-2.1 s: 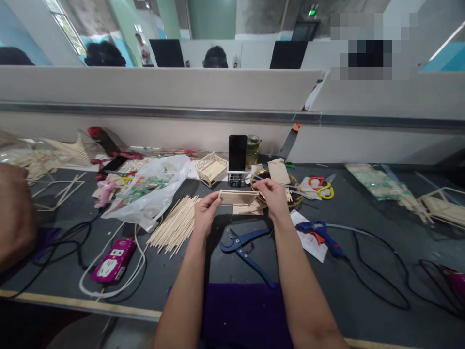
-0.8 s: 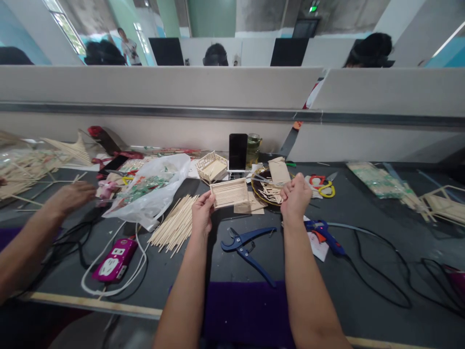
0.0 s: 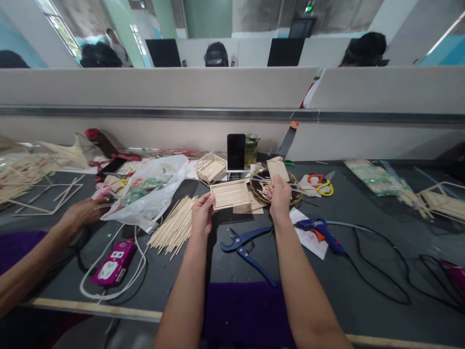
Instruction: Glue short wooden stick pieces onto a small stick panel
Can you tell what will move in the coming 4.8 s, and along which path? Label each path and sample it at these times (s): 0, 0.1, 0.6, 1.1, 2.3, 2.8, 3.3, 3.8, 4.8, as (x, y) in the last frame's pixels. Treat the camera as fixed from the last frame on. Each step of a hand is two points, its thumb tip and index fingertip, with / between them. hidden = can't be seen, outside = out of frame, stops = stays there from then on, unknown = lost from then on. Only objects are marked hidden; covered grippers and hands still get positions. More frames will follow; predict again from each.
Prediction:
small wooden stick panel: (230, 194) (231, 194) (233, 199) (233, 199) (220, 205) (220, 206) (219, 206) (226, 220) (221, 230)
left hand: (216, 195)/(215, 192) (216, 196)/(215, 193) (219, 197)/(220, 196) (219, 198)/(219, 195) (207, 198)/(207, 197) (205, 198)/(205, 197) (205, 198)/(205, 197) (218, 204)/(221, 202) (224, 209)/(226, 208)
right hand: (275, 173)/(274, 187) (278, 171)/(276, 186) (250, 181)/(250, 184) (285, 170)/(281, 180) (233, 207)/(231, 200) (244, 189)/(245, 189) (277, 177)/(277, 188) (233, 192)/(234, 193) (245, 188)/(249, 195)

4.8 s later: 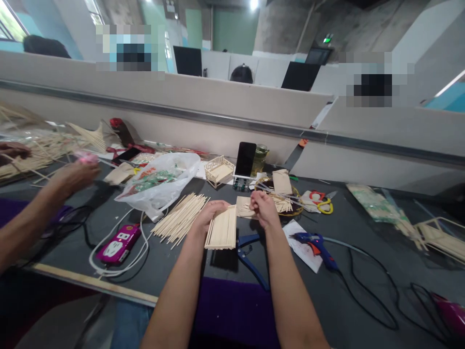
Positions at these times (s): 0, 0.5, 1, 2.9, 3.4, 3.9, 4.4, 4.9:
small wooden stick panel: (222, 228) (231, 199) (228, 219) hidden (230, 228) stops
left hand: (229, 208)/(231, 208) (219, 201)/(215, 190) (217, 204)/(218, 203) (237, 200)/(233, 197) (181, 178)/(184, 193) (216, 237)/(228, 211) (229, 242)/(239, 218) (247, 209)/(248, 212)
right hand: (252, 191)/(255, 199) (283, 183)/(282, 195) (278, 185)/(281, 203) (229, 209)/(228, 192) (243, 229)/(241, 232) (248, 262)/(245, 234) (268, 238)/(262, 230) (260, 220)/(256, 219)

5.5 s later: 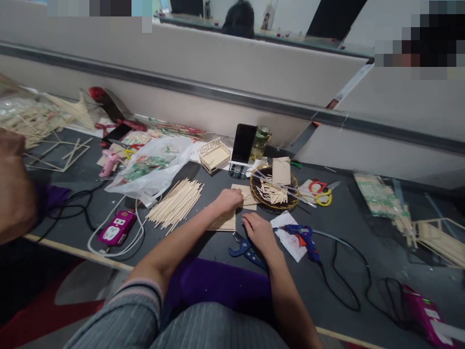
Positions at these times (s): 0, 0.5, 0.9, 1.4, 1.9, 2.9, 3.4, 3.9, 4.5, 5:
short wooden stick pieces: (242, 199) (241, 197) (238, 195) (237, 187) (244, 185) (248, 186) (244, 185) (245, 181) (243, 191) (243, 188)
left hand: (239, 200)/(238, 201) (239, 198)/(237, 199) (240, 195)/(238, 197) (236, 190)/(238, 188) (243, 188)/(249, 191) (249, 188)/(250, 182) (243, 183)/(247, 181) (242, 179)/(245, 178) (243, 182)/(244, 187) (243, 188)/(245, 190)
right hand: (244, 219)/(241, 218) (249, 215)/(244, 213) (247, 191)/(245, 181) (239, 187)/(235, 183) (244, 183)/(244, 181) (251, 180)/(251, 182) (244, 181)/(245, 186) (244, 185)/(245, 184) (243, 190)/(241, 177) (239, 193)/(239, 180)

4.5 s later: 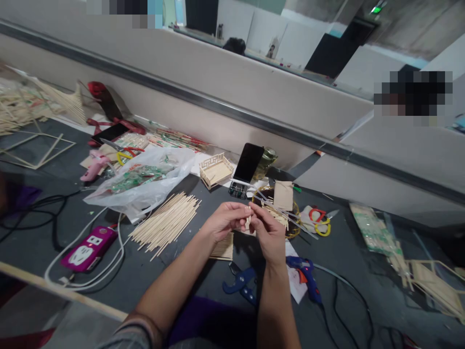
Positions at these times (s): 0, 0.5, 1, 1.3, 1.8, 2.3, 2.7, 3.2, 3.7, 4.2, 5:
short wooden stick pieces: (249, 218) (250, 214) (250, 213) (251, 215) (254, 215) (259, 212) (260, 214) (261, 218) (260, 223) (258, 216) (257, 213)
left hand: (253, 211)/(253, 215) (254, 219)/(254, 219) (253, 216)/(254, 219) (254, 216)/(252, 220) (257, 215)/(250, 218) (259, 216)/(262, 213) (259, 216)/(260, 212) (260, 221)/(262, 216) (260, 225)/(259, 222) (256, 216)/(255, 213) (253, 216)/(254, 213)
right hand: (251, 218)/(251, 204) (247, 222)/(248, 206) (251, 219)/(251, 206) (251, 219)/(251, 207) (255, 215)/(253, 213) (263, 210)/(261, 210) (260, 215)/(260, 209) (265, 215)/(265, 216) (264, 220)/(264, 222) (257, 215)/(260, 215) (261, 210)/(260, 212)

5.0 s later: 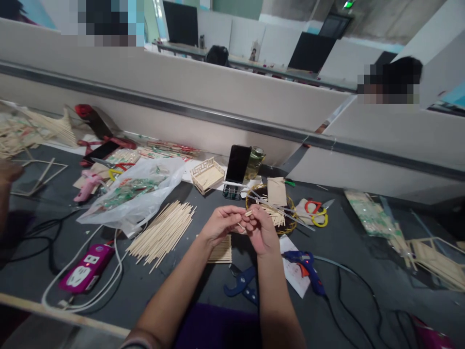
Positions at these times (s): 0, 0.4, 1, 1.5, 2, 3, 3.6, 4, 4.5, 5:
blue cutting pliers: (242, 285) (242, 285) (242, 285) (242, 285) (249, 285) (268, 232) (268, 192) (271, 194) stops
short wooden stick pieces: (248, 213) (245, 215) (240, 220) (202, 235) (202, 253) (204, 247) (206, 247) (214, 244) (243, 264) (287, 288)
left hand: (243, 217)/(246, 213) (245, 216)/(244, 213) (243, 224)/(243, 224) (204, 239)/(204, 242) (205, 253)/(207, 255) (204, 249)/(206, 250) (205, 250)/(208, 249) (213, 244)/(215, 246) (240, 263)/(243, 263) (285, 289)/(284, 293)
right hand: (251, 209)/(251, 211) (247, 210)/(247, 214) (239, 219)/(240, 221) (245, 266)/(242, 252) (255, 299)/(250, 272) (286, 234)/(282, 228) (278, 202)/(282, 203) (315, 257)/(317, 262) (307, 266)/(309, 269) (307, 269)/(310, 270)

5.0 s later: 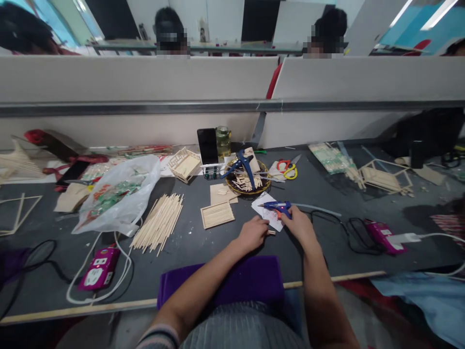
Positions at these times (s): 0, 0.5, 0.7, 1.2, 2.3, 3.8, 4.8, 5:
blue hot glue gun: (280, 208) (300, 199) (295, 196) (249, 196) (229, 213) (227, 215) (230, 213) (235, 210)
short wooden stick pieces: (270, 232) (267, 229) (259, 227) (214, 207) (208, 210) stops
left hand: (269, 232)/(270, 236) (262, 229)/(264, 235) (256, 227)/(258, 232) (216, 205)/(219, 208) (210, 207)/(213, 211) stops
right hand: (283, 213)/(286, 214) (299, 205)/(305, 202) (291, 205)/(294, 202) (247, 202)/(245, 202) (230, 219)/(231, 212) (229, 220)/(230, 213) (232, 218)/(234, 216) (237, 216)/(238, 216)

